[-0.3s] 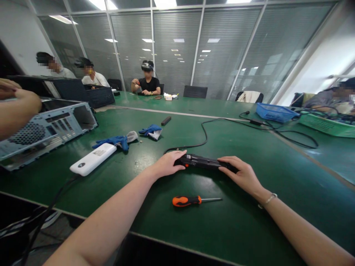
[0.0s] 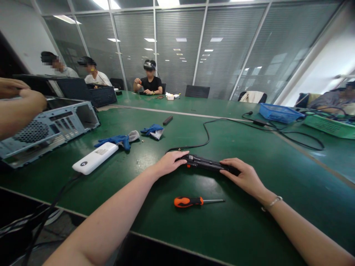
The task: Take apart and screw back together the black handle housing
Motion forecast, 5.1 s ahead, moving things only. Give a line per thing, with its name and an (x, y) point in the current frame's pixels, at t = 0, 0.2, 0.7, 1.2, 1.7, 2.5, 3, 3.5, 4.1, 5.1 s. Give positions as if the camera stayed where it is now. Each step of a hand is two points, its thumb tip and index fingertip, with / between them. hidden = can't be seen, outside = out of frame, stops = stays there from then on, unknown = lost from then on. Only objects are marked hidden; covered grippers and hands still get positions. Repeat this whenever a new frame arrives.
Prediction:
orange and black hand screwdriver: (196, 202) (196, 202) (196, 202) (196, 202) (196, 202) (196, 202) (224, 154) (211, 165) (204, 171) (208, 164)
black corded electric screwdriver body: (206, 166) (206, 165) (207, 167) (208, 164) (207, 166) (209, 169) (209, 174) (216, 178) (239, 182) (214, 178)
black handle housing half-shell: (200, 162) (200, 160) (200, 162) (202, 158) (201, 161) (201, 163) (200, 168) (193, 170) (189, 169) (193, 171)
left hand: (186, 161)/(190, 152) (186, 162)/(191, 154) (186, 167)/(191, 156) (187, 164)/(192, 152) (186, 166)/(191, 155) (188, 170)/(193, 159) (191, 177)/(194, 165) (192, 180)/(195, 168) stops
right hand: (223, 170)/(220, 163) (223, 170)/(220, 162) (223, 173)/(218, 162) (222, 168)/(219, 159) (221, 171)/(218, 161) (201, 199)/(195, 184) (219, 160)/(239, 138) (212, 173)/(218, 153) (207, 178)/(201, 162) (208, 172)/(212, 154)

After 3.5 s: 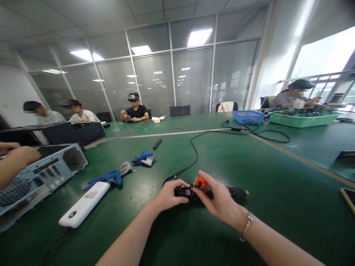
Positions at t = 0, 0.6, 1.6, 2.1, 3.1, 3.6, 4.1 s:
orange and black hand screwdriver: (198, 184) (193, 191) (196, 183) (191, 183) (198, 182) (199, 184) (202, 171)
black corded electric screwdriver body: (210, 194) (229, 193) (208, 195) (205, 194) (210, 194) (211, 194) (206, 197)
black handle housing half-shell: (188, 192) (184, 192) (187, 192) (185, 193) (191, 193) (191, 192) (197, 192)
right hand: (200, 192)/(198, 173) (196, 198)/(186, 184) (196, 191)/(193, 175) (193, 194)/(188, 176) (200, 191)/(198, 174) (200, 194)/(197, 175) (201, 176)/(206, 158)

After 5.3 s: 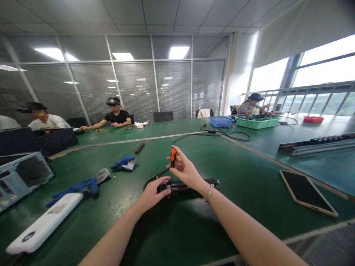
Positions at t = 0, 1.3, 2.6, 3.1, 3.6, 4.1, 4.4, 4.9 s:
orange and black hand screwdriver: (173, 162) (170, 168) (173, 166) (163, 176) (163, 176) (158, 179) (157, 178) (161, 176)
black corded electric screwdriver body: (187, 188) (203, 184) (181, 190) (197, 188) (199, 187) (195, 187) (194, 187) (196, 185)
black handle housing half-shell: (178, 185) (174, 188) (173, 188) (167, 190) (169, 188) (162, 188) stops
left hand: (171, 191)/(171, 179) (170, 191)/(173, 183) (164, 197)/(167, 186) (167, 198)/(168, 192) (167, 197)/(168, 192) (167, 195)/(166, 192) stops
right hand: (171, 169)/(172, 147) (170, 172)/(166, 156) (172, 171)/(172, 157) (165, 182)/(160, 168) (166, 181)/(159, 166) (162, 183)/(152, 170) (162, 182)/(152, 168) (162, 180)/(153, 167)

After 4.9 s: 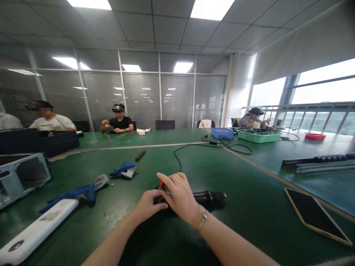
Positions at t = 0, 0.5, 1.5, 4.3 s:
orange and black hand screwdriver: (163, 185) (162, 185) (159, 233) (176, 238)
black corded electric screwdriver body: (199, 198) (198, 198) (187, 199) hidden
black handle housing half-shell: (160, 198) (161, 199) (181, 197) (162, 213)
left hand: (166, 206)/(167, 203) (167, 206)/(168, 202) (166, 207)/(169, 195) (171, 231)/(175, 216)
right hand: (164, 190)/(156, 175) (165, 190)/(155, 175) (163, 242)/(149, 231) unknown

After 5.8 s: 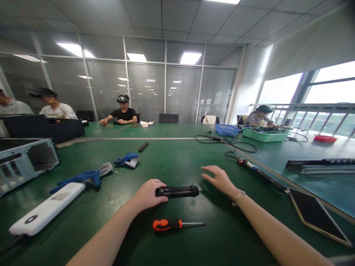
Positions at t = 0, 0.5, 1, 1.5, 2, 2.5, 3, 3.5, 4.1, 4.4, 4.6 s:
black corded electric screwdriver body: (261, 174) (254, 171) (189, 177) (187, 185) (181, 185) (179, 186) stops
black handle housing half-shell: (177, 191) (179, 192) (181, 194) (179, 188) (176, 182) (173, 182) stops
left hand: (167, 200)/(167, 188) (169, 201)/(168, 189) (171, 204)/(172, 190) (169, 196)/(172, 182) (164, 190)/(169, 177) (161, 191)/(164, 177) (160, 189)/(165, 177) (160, 187)/(164, 177) (159, 191)/(162, 177) (157, 192)/(162, 174) (157, 190)/(161, 172)
right hand: (205, 176)/(204, 169) (255, 174)/(260, 179) (198, 181)/(195, 174) (191, 181)/(186, 177) (191, 188)/(186, 178) (191, 188)/(186, 178) (190, 187)/(185, 179) (191, 186)/(187, 178) (191, 186)/(187, 179) (191, 184)/(185, 177) (191, 183)/(185, 176)

